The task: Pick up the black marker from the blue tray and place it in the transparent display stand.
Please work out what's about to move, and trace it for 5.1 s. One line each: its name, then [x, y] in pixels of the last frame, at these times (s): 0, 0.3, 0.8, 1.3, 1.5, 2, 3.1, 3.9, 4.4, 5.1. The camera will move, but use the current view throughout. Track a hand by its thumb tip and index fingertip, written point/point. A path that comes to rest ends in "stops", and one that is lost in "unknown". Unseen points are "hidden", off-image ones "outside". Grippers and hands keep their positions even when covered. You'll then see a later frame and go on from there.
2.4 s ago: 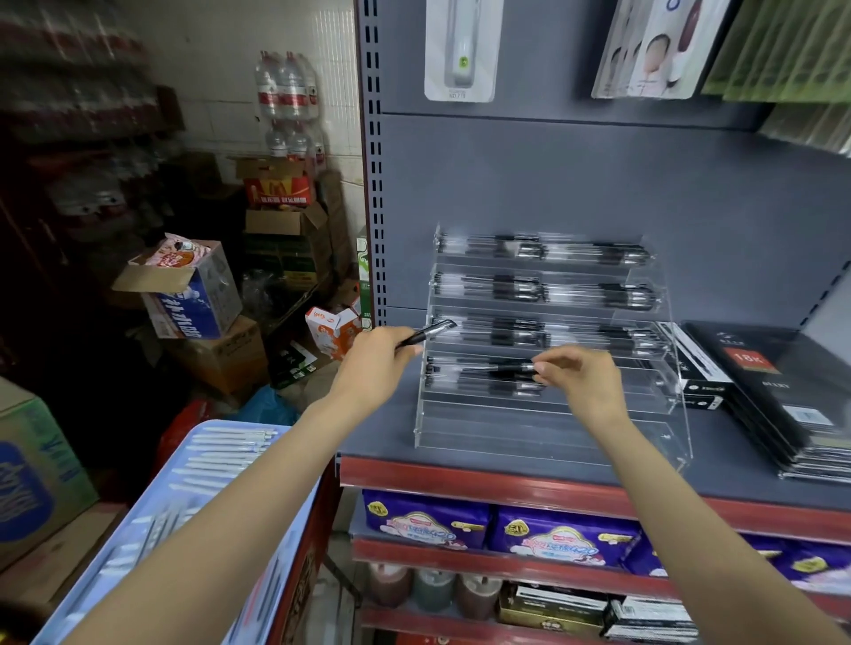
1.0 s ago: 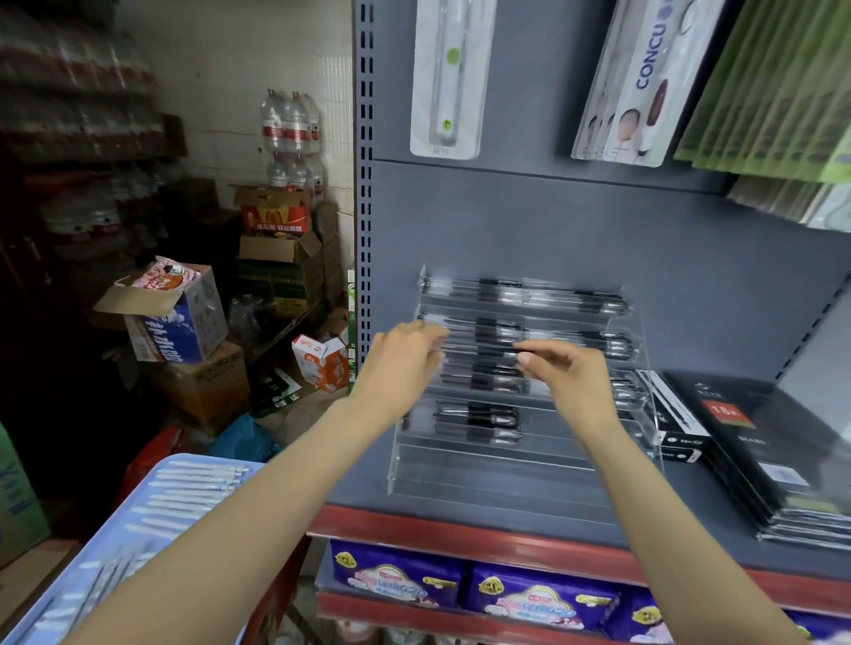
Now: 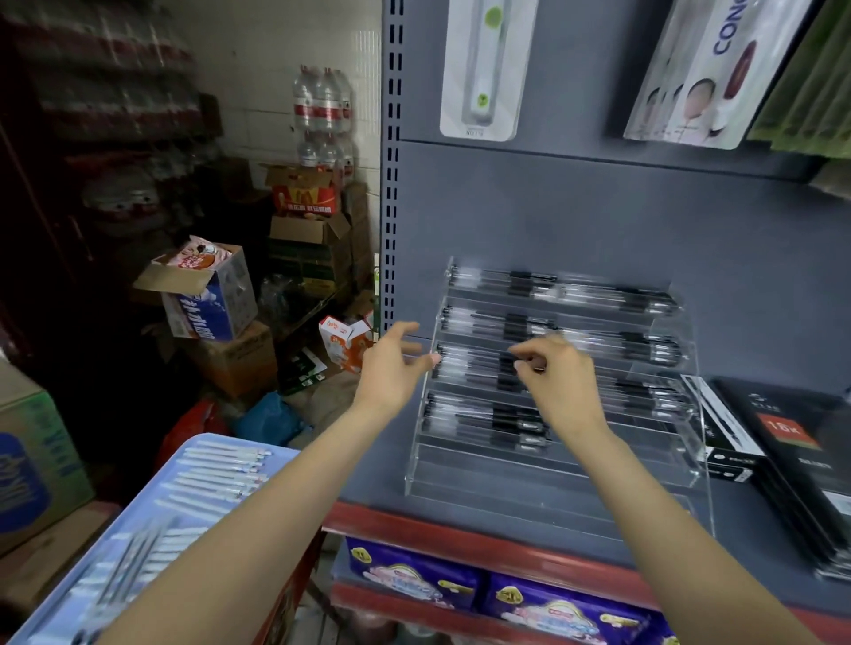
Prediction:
black gel pen: hidden outside outside outside outside [37, 627] [516, 351] [503, 325] hidden hidden
black gel pen: hidden outside outside outside outside [47, 590] [448, 332] [482, 347] [505, 359] hidden
left hand: [437, 351]/[419, 324] [330, 420]/[336, 403] outside/[21, 625] outside outside [68, 602]/[52, 634] [442, 341]/[448, 323] [477, 346]/[479, 339] [452, 364]/[490, 338] [401, 388]/[412, 370]
right hand: [522, 363]/[509, 348] [380, 419]/[363, 408] outside/[97, 630] outside outside [52, 641]/outside [571, 361]/[567, 352] [537, 331]/[529, 323] [544, 366]/[540, 360] [446, 390]/[438, 380]

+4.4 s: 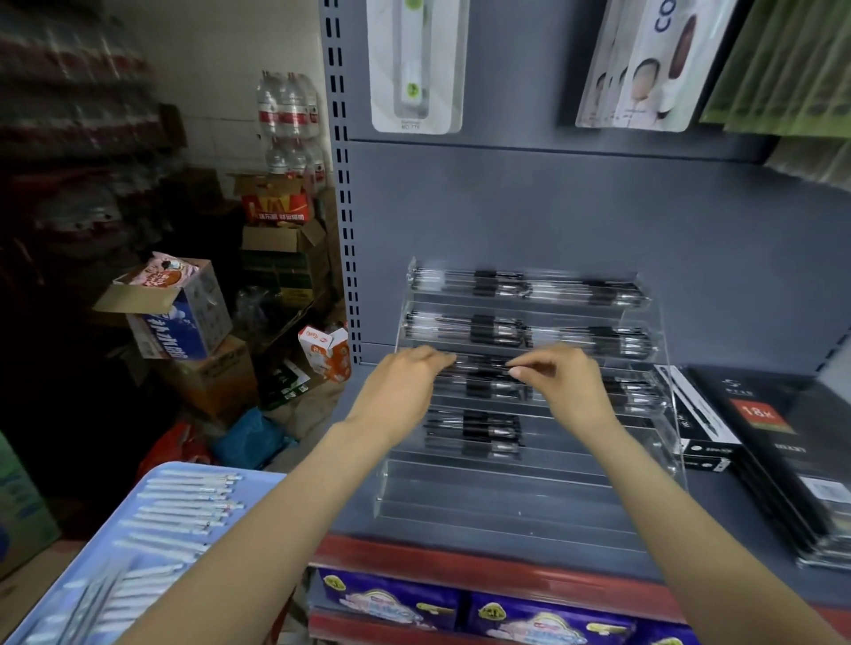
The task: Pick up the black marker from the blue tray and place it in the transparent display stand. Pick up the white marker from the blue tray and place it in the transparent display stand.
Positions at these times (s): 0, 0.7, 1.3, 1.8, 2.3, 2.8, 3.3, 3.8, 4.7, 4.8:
frosted white pen with black tip: outside outside outside outside outside outside [142, 621] [260, 523] [624, 450] [618, 449]
frosted white pen with blue tip: outside outside outside outside outside outside outside [159, 553] [553, 417] [564, 420]
frosted white pen with black tip: hidden hidden hidden hidden hidden outside outside [237, 554] [571, 405] [579, 410]
left hand: [417, 374]/[456, 344] [360, 405]/[372, 384] outside/[92, 620] outside/[116, 644] outside/[153, 638] outside/[164, 638] [137, 610]/[124, 627] [255, 562]/[243, 567] [548, 414]/[537, 414] [556, 419]/[540, 421]
right hand: [512, 369]/[508, 363] [408, 404]/[399, 394] outside/[181, 607] outside/[192, 641] outside outside [158, 626]/[158, 618] [265, 527]/[276, 519] [658, 445]/[653, 443] [653, 446]/[649, 438]

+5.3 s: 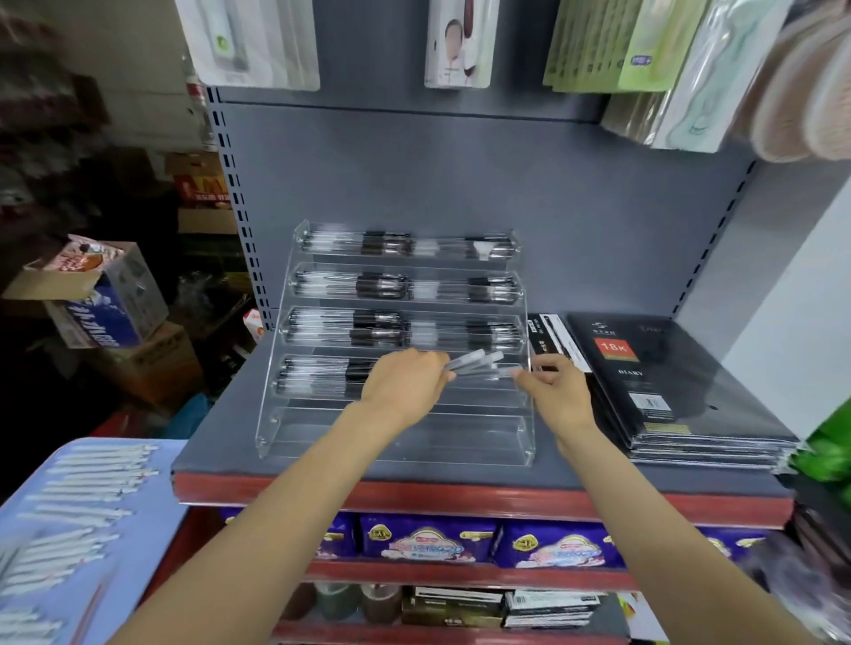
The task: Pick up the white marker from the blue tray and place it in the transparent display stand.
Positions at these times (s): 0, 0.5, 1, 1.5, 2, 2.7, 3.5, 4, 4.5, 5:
frosted white pen with black tip: [484, 374] [484, 392] [484, 392] hidden hidden hidden hidden hidden hidden hidden
frosted white pen with blue tip: [452, 363] [450, 347] [465, 362] [472, 357] [476, 367] [480, 385] [444, 376] hidden hidden hidden
frosted white pen with black tip: [465, 367] [471, 346] [475, 380] [481, 384] [481, 384] hidden hidden hidden hidden hidden
frosted pen with red ink: [93, 605] [93, 605] [93, 605] [93, 605] [93, 605] [93, 605] [93, 605] [93, 605] [93, 605] [98, 622]
left hand: [449, 364]/[436, 370] [452, 345]/[437, 356] [457, 372]/[454, 371] [466, 374]/[457, 371] [475, 365]/[478, 361] [480, 381]/[481, 375] [425, 375]/[428, 363] [18, 615]/[35, 602] outside outside
right hand: [510, 369]/[525, 359] [514, 369]/[520, 361] [526, 380]/[523, 366] [526, 380]/[520, 369] [525, 377]/[521, 367] [526, 378]/[521, 368] [475, 381]/[468, 360] [74, 631]/[62, 611] outside/[70, 606] outside/[99, 614]

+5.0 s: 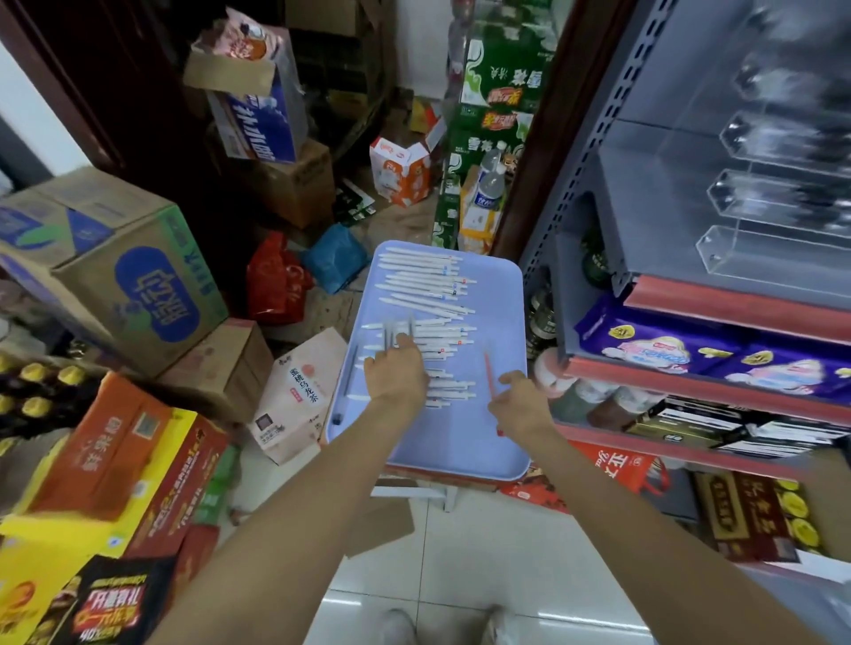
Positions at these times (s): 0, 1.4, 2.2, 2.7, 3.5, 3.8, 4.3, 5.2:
frosted pen with red ink: [492, 388] outside outside hidden hidden hidden hidden hidden
pair of frosted white pens: [403, 343] outside outside outside outside outside outside outside
left hand: [417, 367]/[398, 342] outside outside outside outside outside outside [680, 242]/[677, 237]
right hand: [497, 404]/[501, 383] outside outside outside outside outside outside [760, 261]/[733, 241]

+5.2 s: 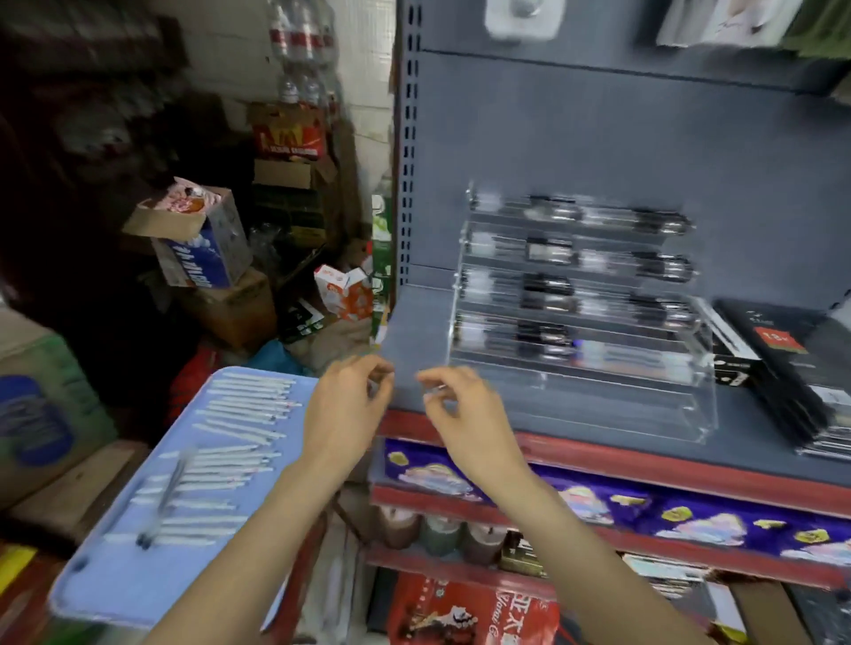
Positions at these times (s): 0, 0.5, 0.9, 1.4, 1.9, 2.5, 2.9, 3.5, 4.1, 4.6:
pair of frosted white pens: [164, 500] [164, 500] [165, 495] [160, 499] [160, 493] [162, 498] [136, 468] [302, 396] [686, 365] [659, 359]
frosted white pen with black tip: [106, 525] [79, 502] [65, 491] [74, 487] [82, 484] [102, 485] [92, 463] [273, 368] [625, 330] [629, 319]
left hand: [386, 375]/[391, 370] [86, 522]/[99, 515] [94, 505]/[103, 501] [112, 498]/[133, 489] [119, 503]/[101, 509] [108, 502]/[106, 511] [121, 467]/[123, 480] [299, 374]/[276, 401] [637, 368]/[625, 363] [626, 347]/[612, 343]
right hand: [429, 395]/[410, 376] [165, 512]/[181, 484] [157, 494]/[189, 486] [153, 503]/[168, 507] [163, 498]/[167, 509] [161, 502]/[169, 511] [129, 478]/[128, 492] [285, 404]/[299, 429] [656, 357]/[657, 356] [707, 375]/[713, 348]

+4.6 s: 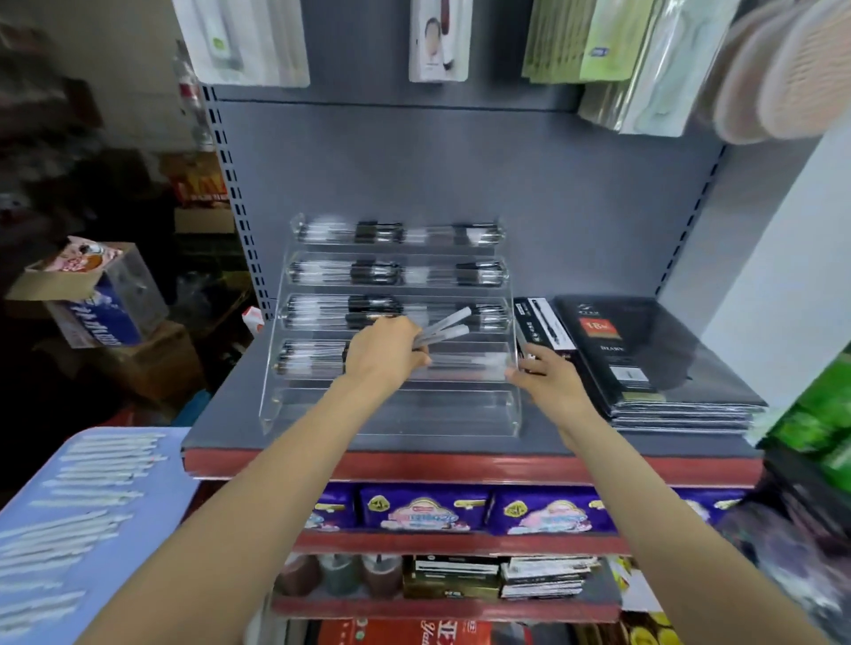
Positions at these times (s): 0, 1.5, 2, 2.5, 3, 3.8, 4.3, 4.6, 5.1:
frosted white pen with black tip: [433, 328] [469, 338] [471, 341] [469, 353] [466, 357] [466, 357] hidden hidden hidden
left hand: [429, 356]/[418, 353] [461, 347]/[463, 337] [462, 344]/[460, 352] [450, 346]/[459, 331] [447, 364]/[470, 357] [348, 362]/[355, 363] outside/[9, 574] outside outside
right hand: [503, 372]/[517, 345] [509, 376]/[509, 346] [509, 374]/[510, 344] [509, 375]/[513, 346] [509, 376]/[512, 344] [411, 386]/[400, 379] [76, 572]/[66, 568] [24, 625]/[60, 578] outside/[32, 599]

